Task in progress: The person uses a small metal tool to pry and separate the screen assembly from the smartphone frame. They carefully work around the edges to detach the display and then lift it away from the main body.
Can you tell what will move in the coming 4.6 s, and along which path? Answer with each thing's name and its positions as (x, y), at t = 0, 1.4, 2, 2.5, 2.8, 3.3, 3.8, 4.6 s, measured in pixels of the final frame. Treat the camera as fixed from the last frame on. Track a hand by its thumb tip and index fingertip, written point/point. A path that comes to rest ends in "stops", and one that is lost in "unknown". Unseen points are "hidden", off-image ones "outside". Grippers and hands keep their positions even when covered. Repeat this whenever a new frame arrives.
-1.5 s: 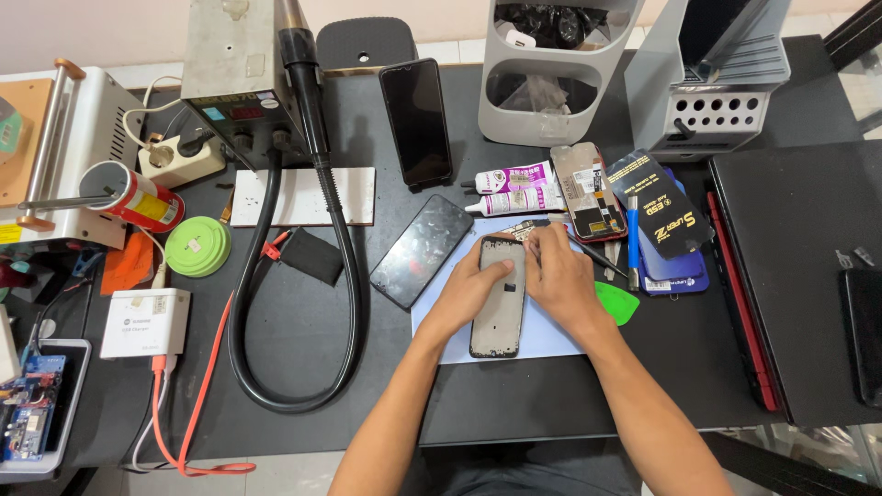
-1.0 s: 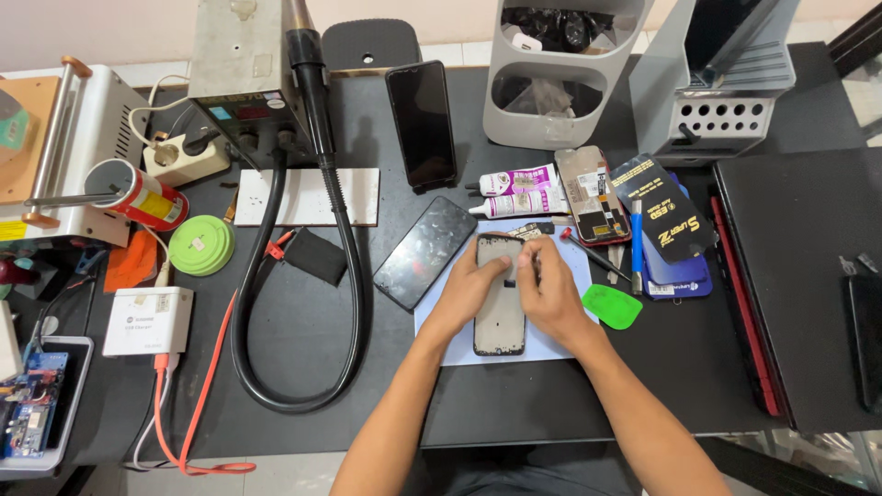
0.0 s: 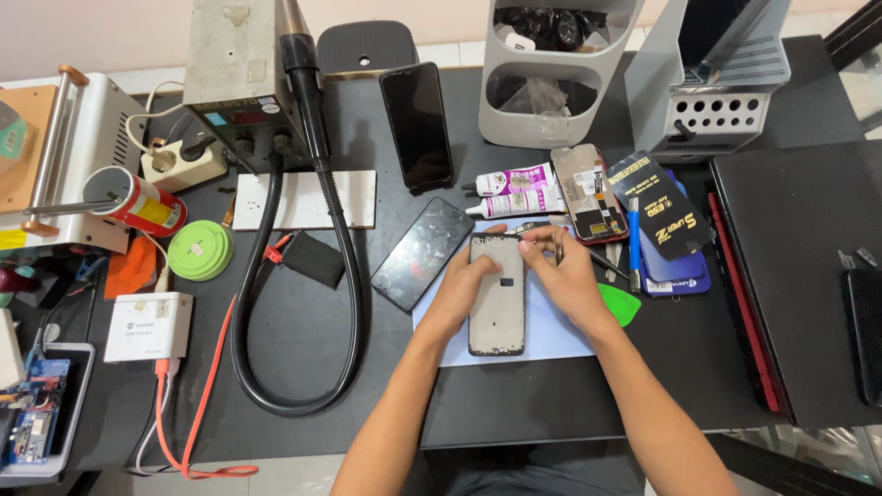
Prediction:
grey smartphone frame: (496, 296) (450, 256) (437, 235) (461, 237) (460, 237) (458, 236) (459, 235) (450, 236)
left hand: (494, 265)/(507, 229) (467, 250)/(459, 228) (471, 235)/(459, 219) (504, 257)/(501, 242) (506, 260)/(500, 242) (505, 258)/(500, 243) (507, 262)/(500, 245) (502, 256)/(494, 242)

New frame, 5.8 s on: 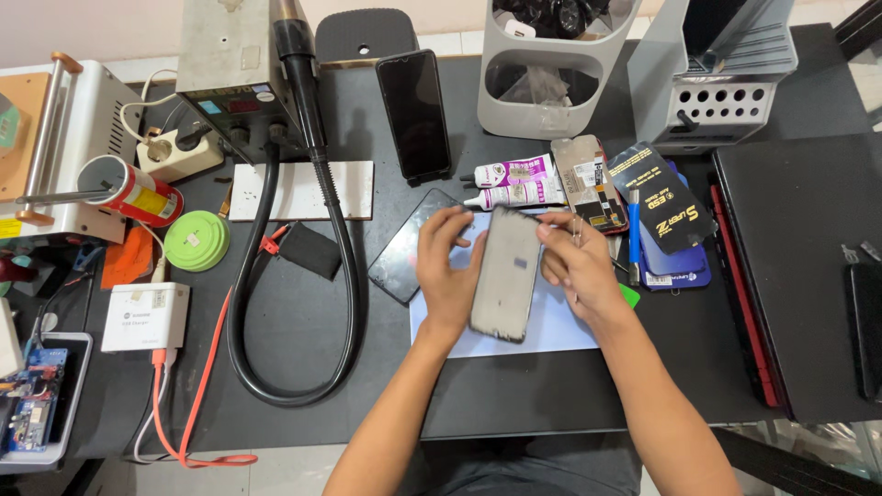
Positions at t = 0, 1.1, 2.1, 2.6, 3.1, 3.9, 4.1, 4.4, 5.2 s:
grey smartphone frame: (506, 274) (433, 223) (470, 198) (483, 201) stops
thin metal pry tool: (575, 233) (547, 246) (562, 238) (502, 275) (506, 277) (514, 276) (514, 276) (512, 275) (526, 269)
left hand: (485, 237)/(468, 215) (465, 246)/(455, 188) (423, 185)/(507, 186) (442, 176)/(521, 193) (448, 175)/(522, 197) (449, 176)/(523, 199) (448, 176)/(523, 198) (449, 175)/(522, 195) (449, 174)/(520, 190)
right hand: (543, 231)/(541, 224) (525, 234)/(522, 249) (542, 236)/(555, 211) (488, 273)/(490, 262) (493, 277)/(495, 266) (498, 274)/(503, 266) (500, 273)/(504, 266) (499, 273)/(502, 265) (509, 269)/(518, 260)

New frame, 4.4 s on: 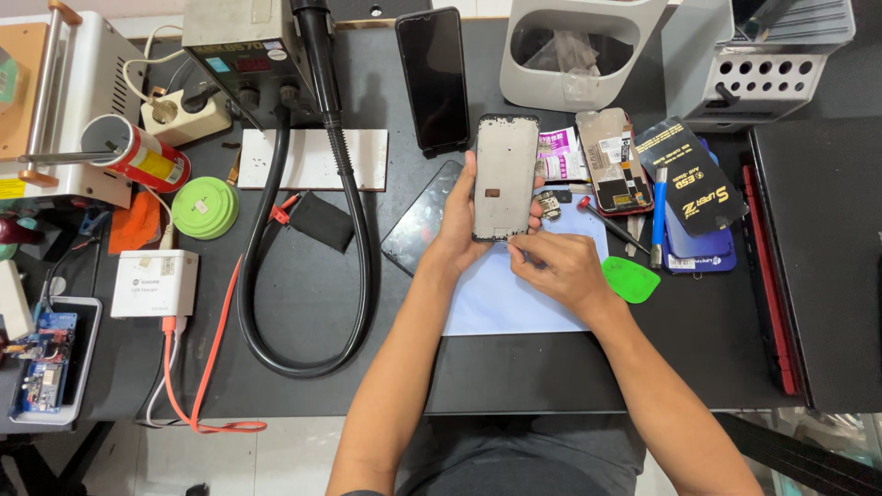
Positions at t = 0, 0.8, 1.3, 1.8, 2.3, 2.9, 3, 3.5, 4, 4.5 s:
grey smartphone frame: (504, 178) (503, 178) (503, 179) (504, 179) (507, 180) (495, 176) (486, 173) (496, 174) (498, 256) (503, 256)
thin metal pry tool: (526, 254) (541, 248) (545, 249) (543, 249) (533, 253) (546, 240) (568, 229) (565, 218) (569, 219) (577, 213)
left hand: (465, 147)/(540, 171) (466, 146)/(538, 165) (464, 148)/(541, 175) (464, 150)/(542, 177) (464, 152)/(541, 176) (448, 150)/(533, 164) (434, 155)/(523, 158) (464, 190)/(525, 155) (502, 197)/(535, 192) (508, 223)/(550, 205)
right hand: (513, 251)/(517, 243) (523, 247)/(533, 238) (528, 247)/(539, 241) (526, 249)/(538, 245) (518, 248)/(531, 249) (524, 231)/(533, 226) (545, 212)/(553, 209) (537, 213)/(536, 216) (548, 212)/(550, 204) (555, 200)/(553, 200)

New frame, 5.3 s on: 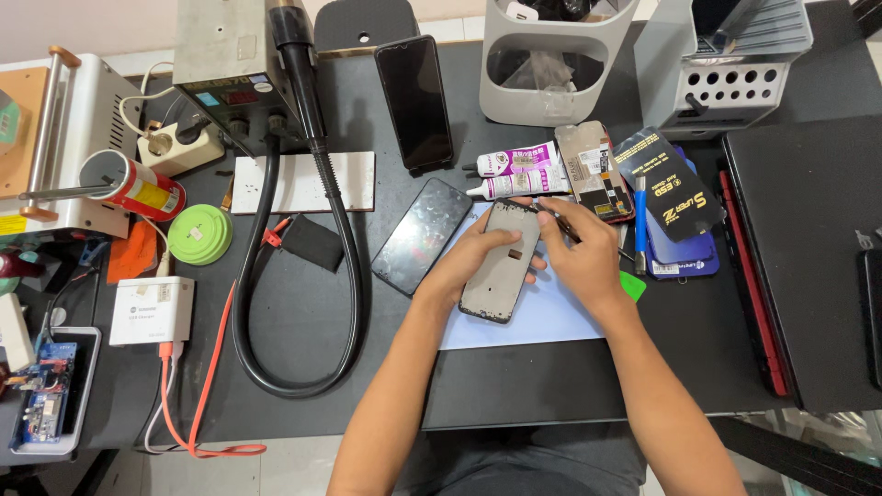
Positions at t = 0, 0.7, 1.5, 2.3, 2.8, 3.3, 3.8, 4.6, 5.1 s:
right hand: (541, 216)/(544, 200) (541, 221)/(542, 203) (546, 218)/(542, 202) (545, 219)/(539, 203) (549, 221)/(541, 207) (551, 222)/(543, 209) (556, 226)/(544, 214) (553, 228)/(543, 219) (554, 226)/(542, 221)

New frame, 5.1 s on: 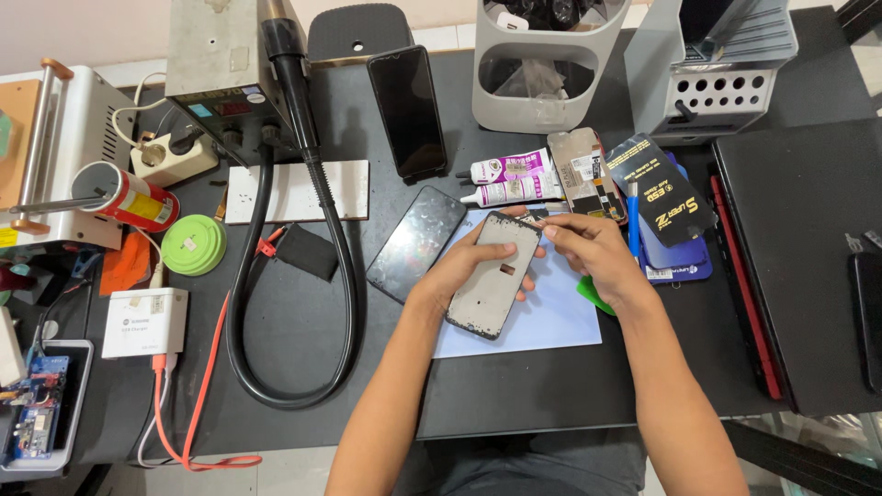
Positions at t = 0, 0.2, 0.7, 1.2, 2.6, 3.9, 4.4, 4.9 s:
grey smartphone frame: (492, 276) (491, 272) (495, 276) (511, 271) (518, 326) stops
thin metal pry tool: (565, 230) (564, 229) (569, 226) (574, 223) (578, 290) (568, 282) stops
left hand: (511, 252)/(525, 209) (509, 248)/(521, 208) (516, 252)/(533, 213) (477, 227)/(494, 204) (506, 326)/(527, 299) (503, 322)/(528, 299) stops
right hand: (548, 232)/(536, 227) (546, 235)/(536, 226) (549, 223)/(537, 222) (551, 220)/(550, 232) (567, 280)/(553, 264) (559, 277)/(547, 262) (565, 282)/(555, 268) (564, 281)/(555, 267)

